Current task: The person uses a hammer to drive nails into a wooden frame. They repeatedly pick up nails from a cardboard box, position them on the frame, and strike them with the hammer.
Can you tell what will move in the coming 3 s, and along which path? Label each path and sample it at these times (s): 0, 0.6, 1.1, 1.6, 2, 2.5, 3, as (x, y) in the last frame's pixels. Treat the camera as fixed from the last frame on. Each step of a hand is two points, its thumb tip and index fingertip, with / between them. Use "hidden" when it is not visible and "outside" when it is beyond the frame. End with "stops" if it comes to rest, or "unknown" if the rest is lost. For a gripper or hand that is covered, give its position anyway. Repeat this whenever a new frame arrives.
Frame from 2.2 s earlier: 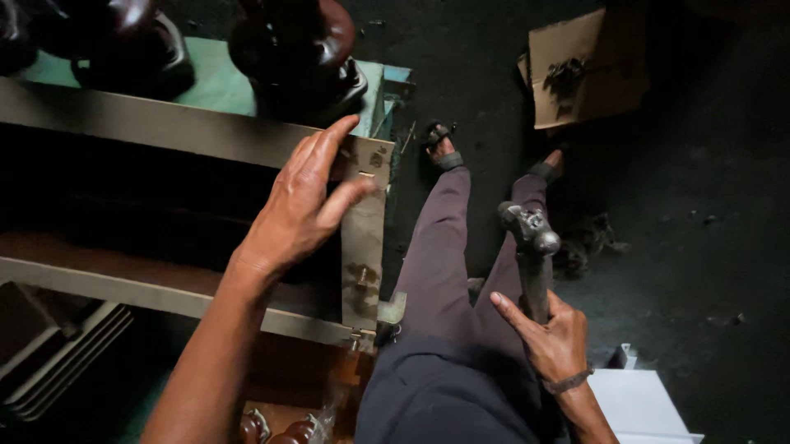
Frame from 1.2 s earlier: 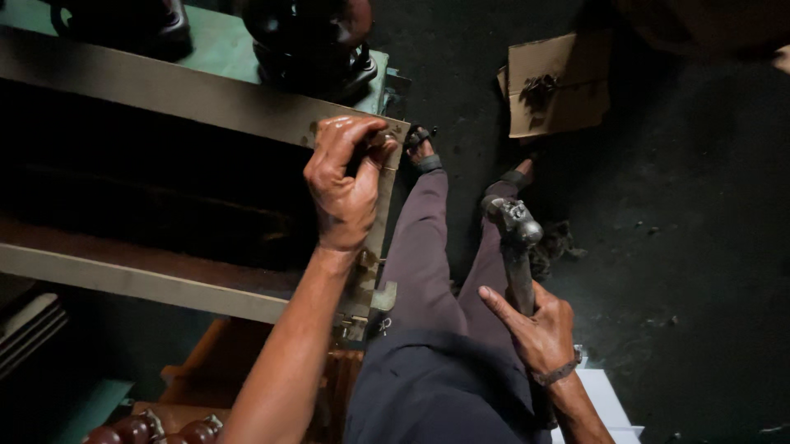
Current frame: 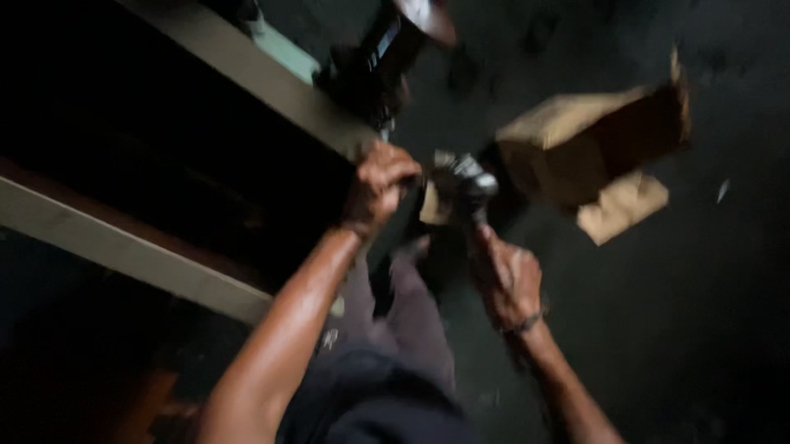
metal ball-peen hammer: (479, 227) (455, 232) (444, 216) (443, 220) (455, 234) (451, 226) (477, 310)
left hand: (408, 179)/(415, 171) (403, 182)/(409, 174) (403, 181)/(405, 173) (402, 178)/(405, 173) (401, 182)/(406, 177) (397, 181)/(403, 167) (370, 200)/(381, 170)
right hand: (479, 242)/(475, 244) (473, 240)/(464, 261) (463, 235)/(458, 226) (459, 238)/(454, 232) (454, 240)/(448, 236) (457, 237)/(450, 235) (484, 311)/(475, 325)

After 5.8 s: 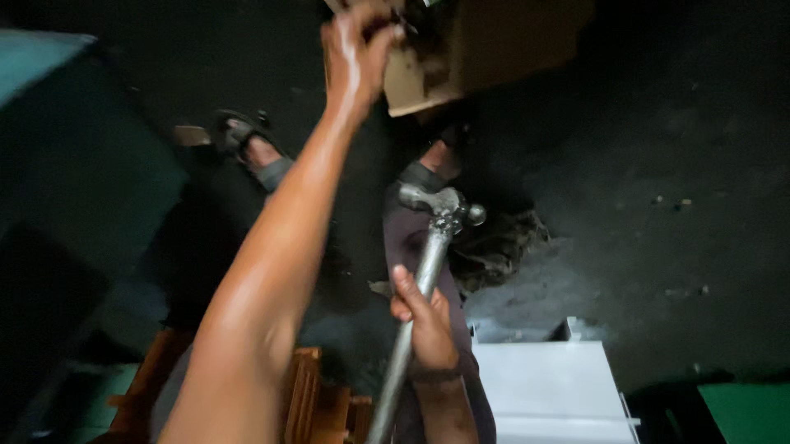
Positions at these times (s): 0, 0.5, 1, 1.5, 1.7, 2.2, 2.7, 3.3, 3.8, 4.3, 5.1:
metal ball-peen hammer: (427, 274) (455, 324) outside outside outside outside outside outside outside outside hidden
dark metal bolt: hidden (353, 370) outside outside outside outside outside outside outside hidden hidden
left hand: (413, 7)/outside (344, 395)/(338, 315) outside outside outside outside outside outside outside outside outside
right hand: (401, 272)/(405, 300) (407, 324)/(440, 337) outside outside outside outside outside outside outside outside unknown

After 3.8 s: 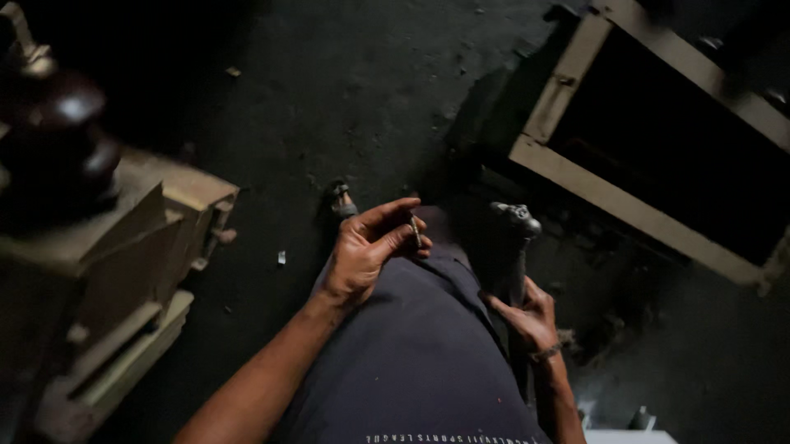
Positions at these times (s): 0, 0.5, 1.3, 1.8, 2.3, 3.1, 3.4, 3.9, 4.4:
metal ball-peen hammer: (516, 271) (550, 270) (664, 83) (626, 79) (625, 91) (618, 86) (623, 82) (628, 98) (624, 79)
long tan gasket strip: (704, 76) (704, 76) (704, 76) (704, 76) (729, 81) (725, 78) (735, 68) (743, 60) (735, 77)
left hand: (410, 228)/(419, 201) (440, 143)/(445, 147) (565, 63)/(550, 50) (578, 54)/(578, 22) (574, 52)/(596, 26) (580, 53)/(581, 31) (577, 47)/(591, 30) (576, 48)/(592, 31) (573, 59)/(564, 55)
right hand: (490, 295)/(501, 275) (520, 285)/(532, 281) (625, 76)/(638, 90) (588, 73)/(603, 88) (587, 90)/(604, 91) (581, 79)/(593, 89) (585, 77)/(597, 83) (588, 90)/(598, 103) (592, 68)/(600, 82)

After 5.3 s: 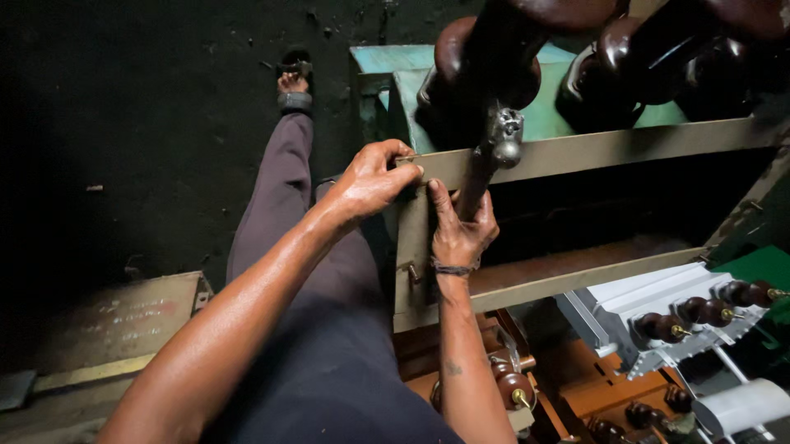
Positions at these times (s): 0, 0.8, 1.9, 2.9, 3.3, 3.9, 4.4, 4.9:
metal ball-peen hammer: (478, 180) (473, 164) (507, 173) (473, 230) (496, 203) (509, 200) (497, 192) (486, 192)
dark metal bolt: (402, 160) (415, 162) (427, 170) (419, 168) (416, 168) (417, 164) (426, 153) (425, 158)
left hand: (418, 171)/(414, 170) (405, 161)/(406, 136) (412, 158)/(416, 137) (407, 140)/(412, 117) (415, 141)/(416, 126) (413, 136)/(417, 118) (424, 127)/(422, 112) (417, 93)/(429, 77)
right hand: (435, 179)/(452, 189) (430, 164)/(447, 182) (505, 189)/(485, 191) (490, 251)/(480, 241) (512, 228)/(499, 206) (522, 203)/(496, 235) (500, 191)/(477, 219) (490, 195)/(468, 211)

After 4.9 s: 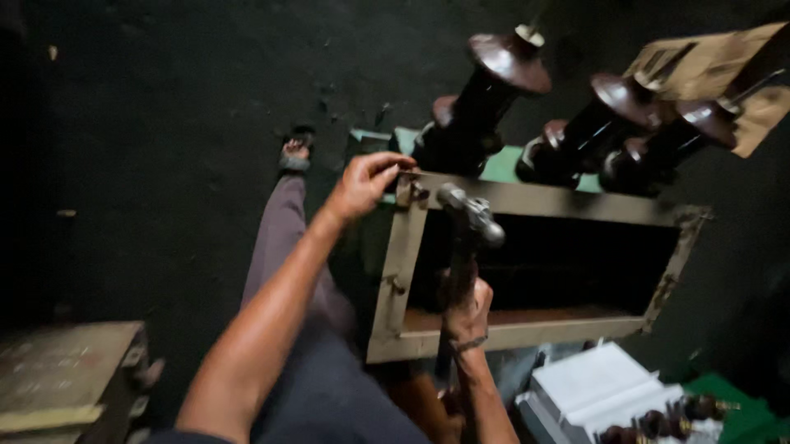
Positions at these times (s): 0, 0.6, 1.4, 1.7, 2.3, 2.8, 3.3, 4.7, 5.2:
metal ball-peen hammer: (463, 265) (443, 287) (457, 303) (453, 348) (436, 370) (421, 405) (421, 424) outside outside
left hand: (411, 155)/(423, 144) (412, 183)/(430, 181) (420, 187)/(428, 192) (420, 189)/(418, 200) (399, 205)/(400, 217) (391, 177)/(395, 166) (400, 196)/(413, 161) (361, 329)/(360, 310) (356, 301)/(350, 293)
right hand: (467, 267)/(443, 285) (436, 299)/(434, 286) (471, 305)/(443, 328) (463, 363)/(439, 374) (450, 372)/(421, 396) (433, 407)/(403, 429) (430, 438)/outside outside outside

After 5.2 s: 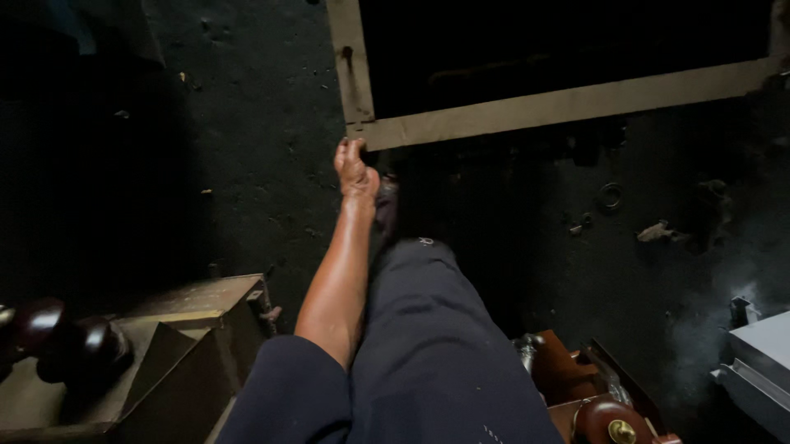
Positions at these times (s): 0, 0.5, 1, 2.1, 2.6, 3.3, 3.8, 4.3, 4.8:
metal ball-peen hammer: (507, 343) (552, 349) (635, 331) (756, 98) (734, 92) (739, 92) (745, 86) (739, 87) outside
dark metal bolt: hidden hidden hidden hidden hidden hidden (666, 24) (733, 39) outside
left hand: (356, 124)/(352, 119) (333, 138)/(336, 142) (485, 192)/(473, 190) (724, 28)/(723, 15) (675, 13)/outside (701, 23)/(697, 12) (672, 12)/(664, 24) (736, 37)/(723, 35) outside
right hand: (524, 341)/(511, 360) (547, 335)/(524, 359) (646, 319)/(609, 337) (746, 85)/(749, 105) (722, 84)/(728, 100) (726, 86)/(731, 99) (730, 83)/(736, 94) (724, 86)/(732, 93) outside

